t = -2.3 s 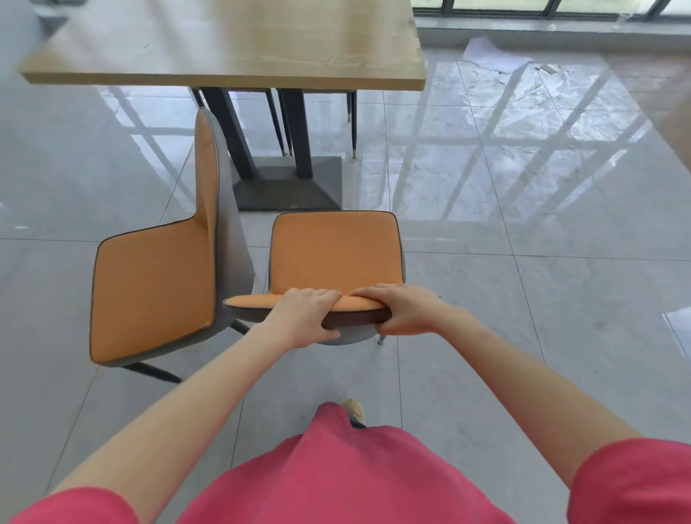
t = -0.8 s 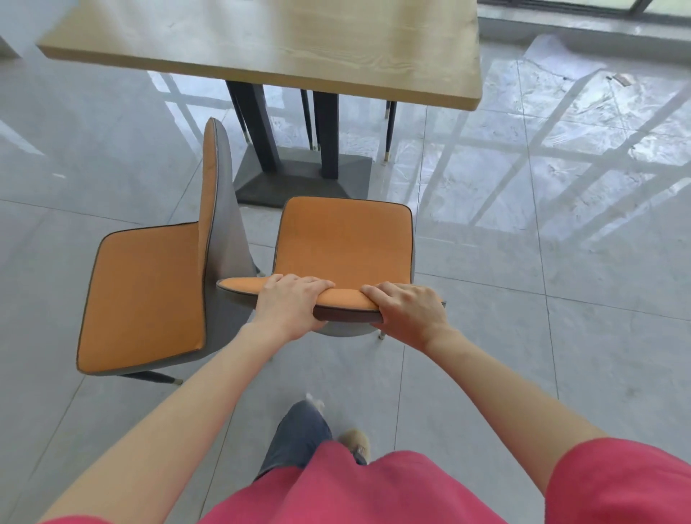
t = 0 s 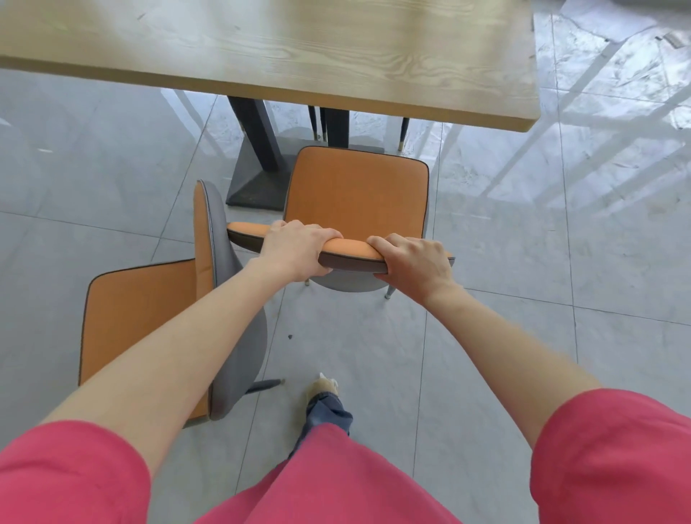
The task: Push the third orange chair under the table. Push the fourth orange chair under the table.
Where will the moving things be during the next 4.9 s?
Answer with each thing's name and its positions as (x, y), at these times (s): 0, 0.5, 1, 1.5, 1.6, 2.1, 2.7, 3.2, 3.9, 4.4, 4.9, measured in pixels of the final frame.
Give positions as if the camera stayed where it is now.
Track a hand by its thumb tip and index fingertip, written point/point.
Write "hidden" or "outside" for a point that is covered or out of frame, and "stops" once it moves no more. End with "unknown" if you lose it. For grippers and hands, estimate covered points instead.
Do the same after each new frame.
orange chair with grey back: (167, 308) (167, 308) (167, 308) (167, 308) (167, 308) (167, 308) (185, 326) (159, 316) (91, 295) (49, 274) (36, 256)
left hand: (336, 260)/(343, 231) (330, 236)/(342, 208) (330, 260)/(341, 231) (320, 265)/(317, 217) (307, 262)/(297, 213) (255, 284)/(192, 245) (228, 309)/(178, 286) (166, 306)/(129, 274) outside outside outside
right hand: (382, 284)/(377, 257) (374, 261)/(371, 235) (380, 286)/(373, 256) (350, 276)/(339, 212) (345, 278)/(328, 217) (276, 289)/(233, 242) (223, 264)/(182, 259) (200, 258)/(184, 256) (38, 302)/(10, 306) outside outside

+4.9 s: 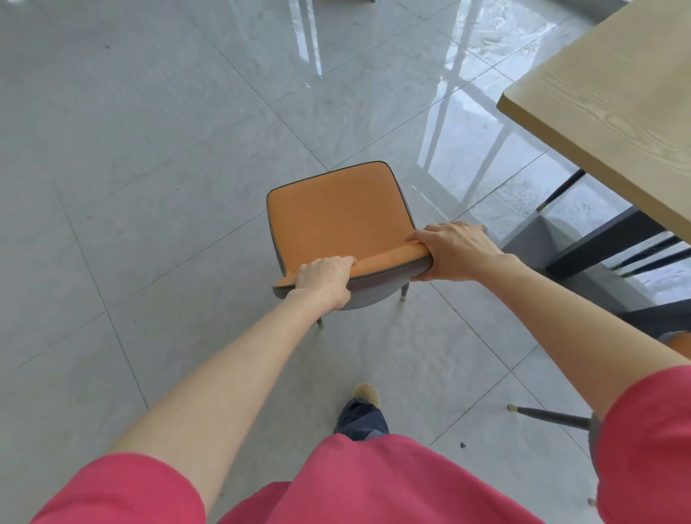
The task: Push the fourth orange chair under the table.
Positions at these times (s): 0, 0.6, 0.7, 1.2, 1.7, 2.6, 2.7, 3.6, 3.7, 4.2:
orange chair with grey back: (343, 229) (359, 250) (354, 268) (278, 392) (279, 466) (399, 427) (430, 416) outside outside outside
left hand: (341, 283)/(353, 263) (339, 302)/(353, 280) (334, 313)/(352, 289) (300, 383)/(333, 363) (311, 452)/(344, 444) (374, 420)/(411, 407) (394, 415)/(430, 402) (553, 369)/(583, 358) (556, 368)/(588, 358) (558, 367)/(591, 359)
right hand: (411, 271)/(406, 239) (410, 300)/(421, 284) (407, 316)/(420, 301) (361, 431)/(385, 424) outside/(395, 516) (442, 516)/(454, 487) (466, 508)/(479, 479) (645, 443)/(652, 413) (648, 440)/(654, 408) (654, 444)/(650, 414)

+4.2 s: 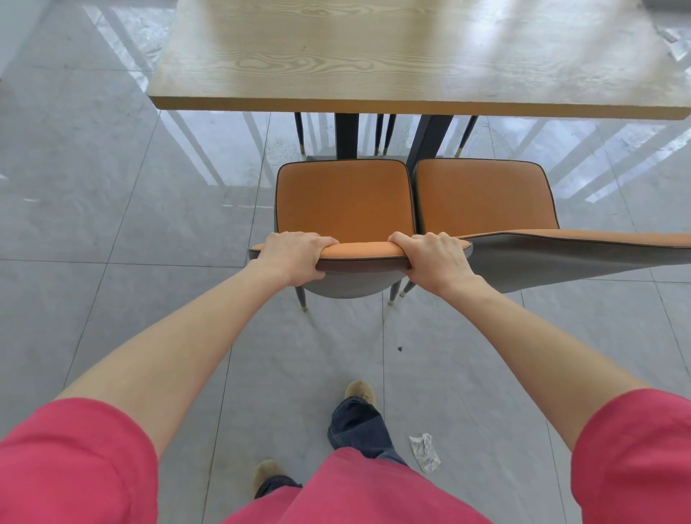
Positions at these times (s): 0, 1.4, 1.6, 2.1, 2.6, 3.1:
orange chair with grey back: (345, 216) (373, 215) (390, 214) (411, 216) stops
left hand: (327, 261)/(342, 236) (432, 268)/(430, 234) (454, 266)/(445, 235) (450, 254)/(452, 233) (449, 255)/(452, 238) (449, 262)/(453, 244)
right hand: (405, 253)/(392, 238) (498, 267)/(505, 211) (531, 257)/(525, 211) (546, 245)/(521, 233) (550, 254)/(524, 241) (549, 252)/(524, 236)

